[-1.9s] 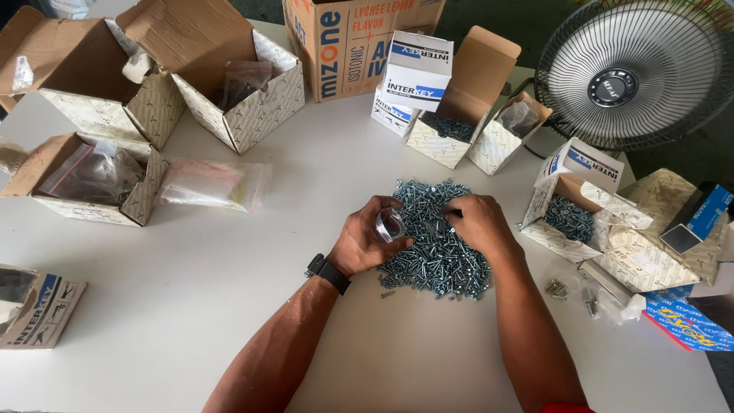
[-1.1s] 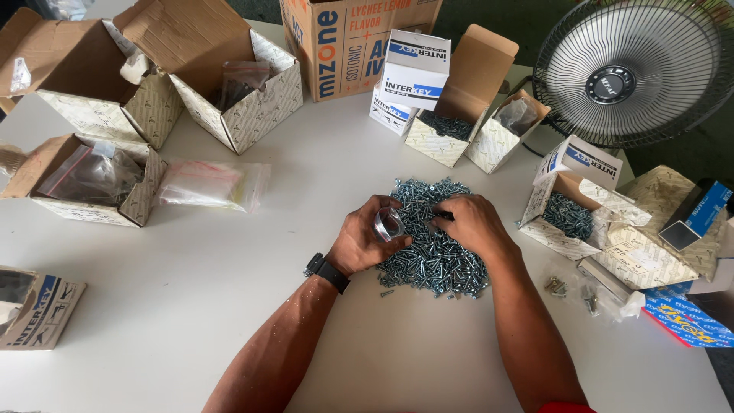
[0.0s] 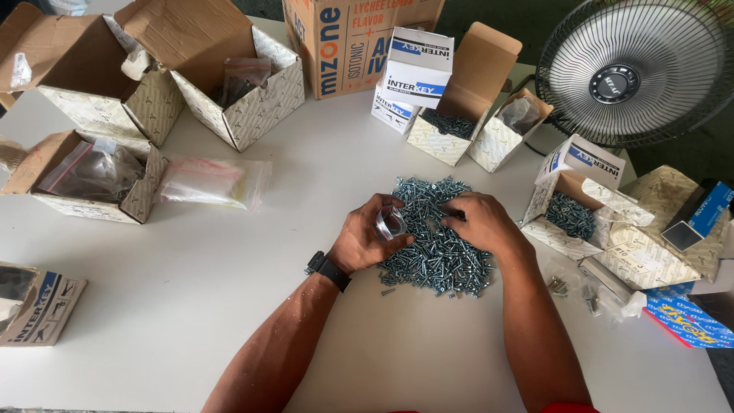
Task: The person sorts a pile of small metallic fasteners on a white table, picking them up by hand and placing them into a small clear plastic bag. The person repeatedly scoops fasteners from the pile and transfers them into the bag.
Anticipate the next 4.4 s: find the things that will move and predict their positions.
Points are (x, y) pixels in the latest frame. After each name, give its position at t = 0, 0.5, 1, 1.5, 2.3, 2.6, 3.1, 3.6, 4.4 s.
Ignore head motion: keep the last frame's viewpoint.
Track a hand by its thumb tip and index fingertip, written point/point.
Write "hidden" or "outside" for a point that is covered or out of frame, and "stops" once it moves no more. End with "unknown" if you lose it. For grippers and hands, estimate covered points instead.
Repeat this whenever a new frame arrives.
small clear plastic zip bag: (391, 223) (390, 223) (377, 211) (391, 225) (380, 220) (398, 223) (396, 230) (394, 221) (360, 248)
left hand: (412, 242)/(400, 207) (412, 243)/(401, 208) (401, 225)/(387, 192) (412, 244)/(401, 205) (388, 232)/(396, 193) (401, 235)/(408, 211) (399, 213)/(399, 212) (394, 203)/(397, 202) (341, 245)/(341, 232)
right hand: (442, 218)/(442, 210) (433, 222)/(437, 215) (448, 209)/(446, 202) (405, 216)/(400, 207) (393, 221)/(396, 224) (415, 204)/(419, 206) (410, 210)/(413, 200) (412, 206)/(413, 196) (376, 237)/(370, 239)

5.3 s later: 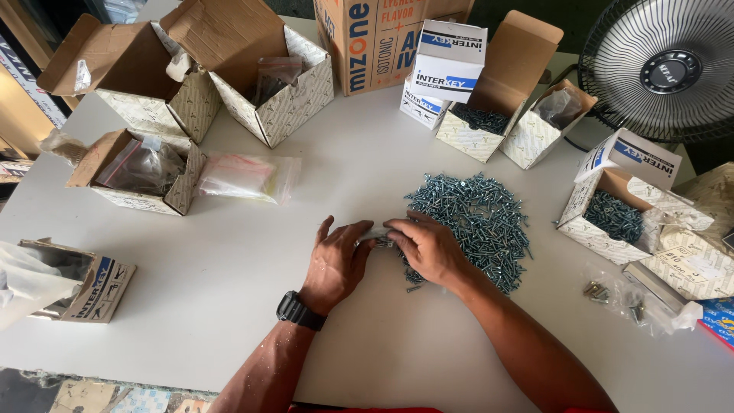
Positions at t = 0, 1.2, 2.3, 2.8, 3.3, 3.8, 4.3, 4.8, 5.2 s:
small clear plastic zip bag: (381, 237) (377, 230) (393, 64) outside outside hidden hidden hidden hidden
left hand: (374, 241)/(370, 224) (381, 244)/(375, 237) (387, 76)/(382, 71) outside outside (334, 19)/(339, 1) (268, 153)/(272, 154) (233, 157)/(245, 146) (236, 157)/(245, 147)
right hand: (392, 234)/(388, 228) (394, 234)/(387, 225) (410, 76)/(415, 56) outside outside (358, 67)/(356, 65) (295, 188)/(291, 183) (270, 182)/(278, 184) (273, 177)/(281, 180)

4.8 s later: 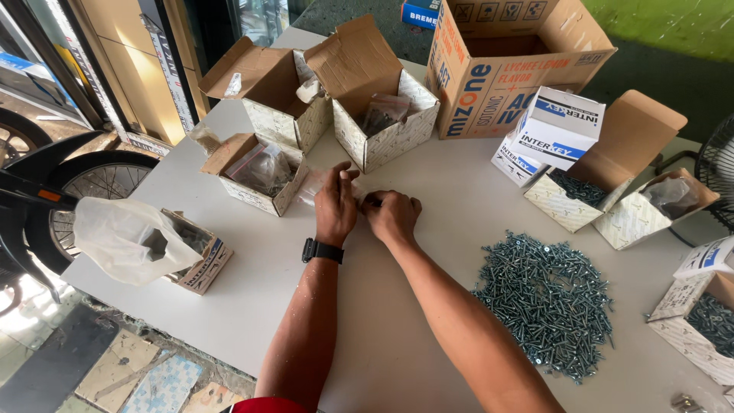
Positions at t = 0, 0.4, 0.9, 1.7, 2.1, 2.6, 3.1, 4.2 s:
small clear plastic zip bag: hidden hidden (373, 200) (458, 213) (460, 247) (477, 243) (477, 240) (479, 254)
left hand: (342, 172)/(352, 163) (342, 172)/(349, 164) (359, 179)/(360, 174) (447, 214)/(444, 205) (471, 227)/(469, 214) (483, 264)/(493, 216) (486, 265)/(491, 223) (492, 276)/(500, 238)
right hand: (359, 199)/(363, 201) (361, 194)/(365, 199) (384, 202)/(381, 204) (470, 222)/(477, 207) (476, 227)/(476, 220) (479, 235)/(479, 237) (489, 250)/(488, 229) (475, 247)/(485, 250)

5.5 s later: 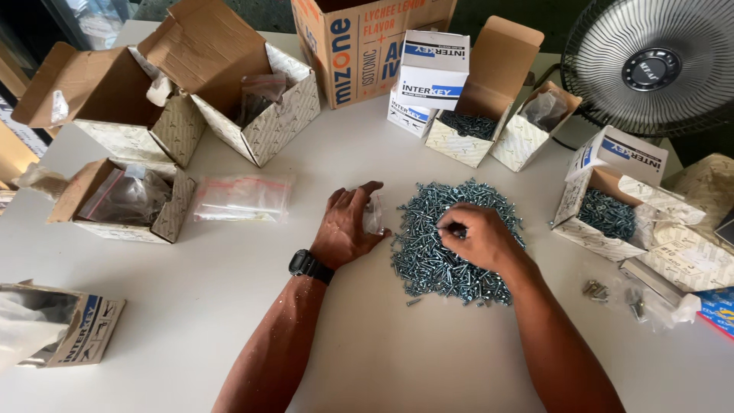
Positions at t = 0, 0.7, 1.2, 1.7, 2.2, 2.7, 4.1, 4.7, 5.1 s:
handful of small metal screws: hidden hidden (463, 229) (468, 231) (471, 226) (472, 222) (499, 212) (486, 223) (495, 219)
right hand: (441, 232)/(440, 230) (440, 250)/(435, 240) (465, 239)/(455, 228) (471, 236)/(459, 225) (475, 232)/(466, 223) (474, 227)/(466, 218) (497, 199)/(493, 199) (476, 229)/(473, 226) (494, 212)/(489, 209)

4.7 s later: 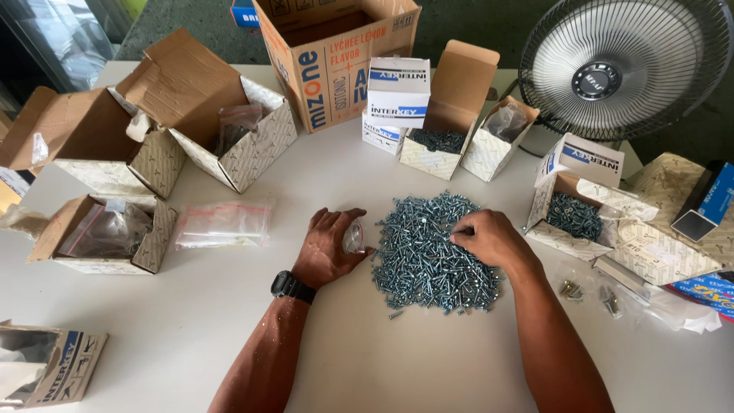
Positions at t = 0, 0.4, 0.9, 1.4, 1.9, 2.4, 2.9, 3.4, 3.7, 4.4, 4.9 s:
handful of small metal screws: (461, 232) (468, 227) hidden hidden hidden (485, 206) (478, 210) (417, 222) (379, 226) hidden hidden
right hand: (452, 238)/(450, 235) (466, 220)/(461, 218) (443, 237)/(443, 231) (444, 241)/(441, 234) (443, 230)/(443, 230) (493, 200)/(479, 200) (488, 218)/(466, 192) (424, 236)/(401, 210) (384, 238)/(367, 209) (369, 237)/(363, 209) (443, 215)/(435, 195)

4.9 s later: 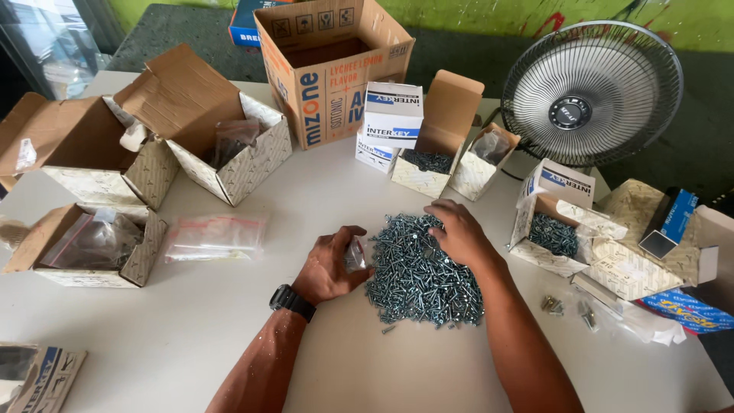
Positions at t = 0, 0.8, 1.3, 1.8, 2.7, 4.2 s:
left hand: (371, 270)/(364, 235) (358, 278)/(368, 235) stops
right hand: (433, 231)/(426, 212) (447, 240)/(437, 230) (441, 239)/(435, 233) (444, 255)/(441, 246) (453, 235)/(452, 235) (442, 256)/(444, 245)

